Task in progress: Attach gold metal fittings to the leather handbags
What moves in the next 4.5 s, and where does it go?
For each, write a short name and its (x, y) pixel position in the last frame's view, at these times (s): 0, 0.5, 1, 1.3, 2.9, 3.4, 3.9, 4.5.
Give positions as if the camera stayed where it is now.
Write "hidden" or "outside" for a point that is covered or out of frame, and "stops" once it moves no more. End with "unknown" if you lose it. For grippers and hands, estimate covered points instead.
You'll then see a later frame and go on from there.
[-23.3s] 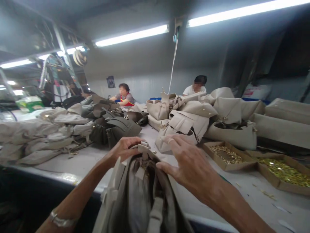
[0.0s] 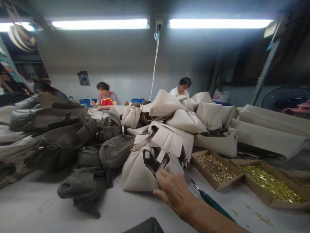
beige leather handbag: (150, 165) (151, 156) (152, 148) (117, 136) (117, 136) (117, 136) (117, 136) hidden
dark olive leather handbag: hidden hidden (117, 222) outside (129, 188) (131, 195) (150, 195) (162, 214)
olive zippered lining pouch: (116, 151) (116, 151) (116, 151) (116, 151) (112, 149) (108, 132) (98, 86) (144, 201)

